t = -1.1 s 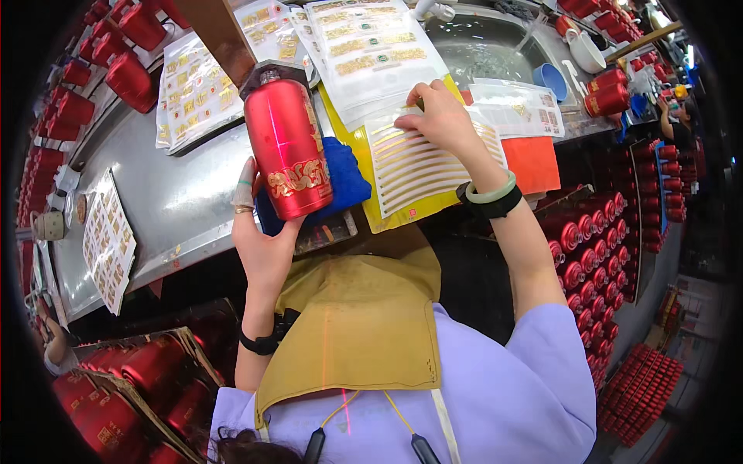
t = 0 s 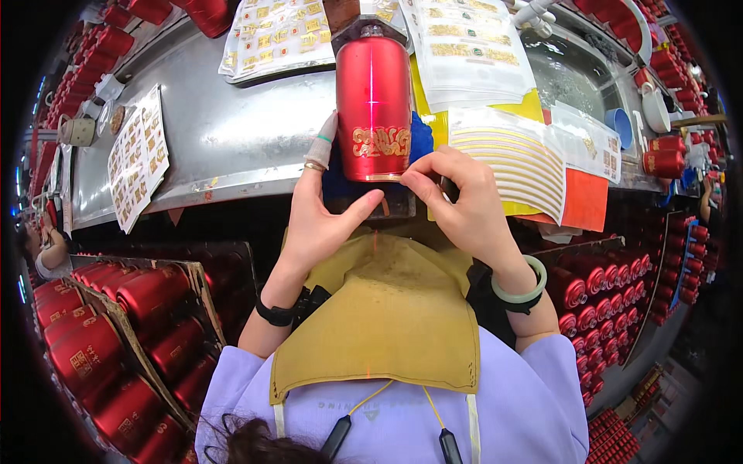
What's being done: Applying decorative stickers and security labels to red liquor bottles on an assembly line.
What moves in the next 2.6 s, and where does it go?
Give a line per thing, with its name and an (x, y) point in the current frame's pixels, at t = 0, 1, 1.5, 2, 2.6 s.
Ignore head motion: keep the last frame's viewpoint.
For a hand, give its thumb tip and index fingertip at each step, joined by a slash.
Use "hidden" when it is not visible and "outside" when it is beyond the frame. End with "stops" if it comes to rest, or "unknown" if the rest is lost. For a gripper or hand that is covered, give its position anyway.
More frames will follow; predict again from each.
thin gold sticker strip: (384, 177) (383, 177) (393, 176) stops
left hand: (376, 188)/(336, 117) (355, 178)/(325, 131) (364, 176)/(377, 170) (365, 178)/(379, 173) (364, 177)/(369, 168)
right hand: (409, 178)/(415, 176) (409, 176)/(416, 174) (412, 177)/(418, 174) (421, 178)/(430, 176) (421, 176)/(430, 174)

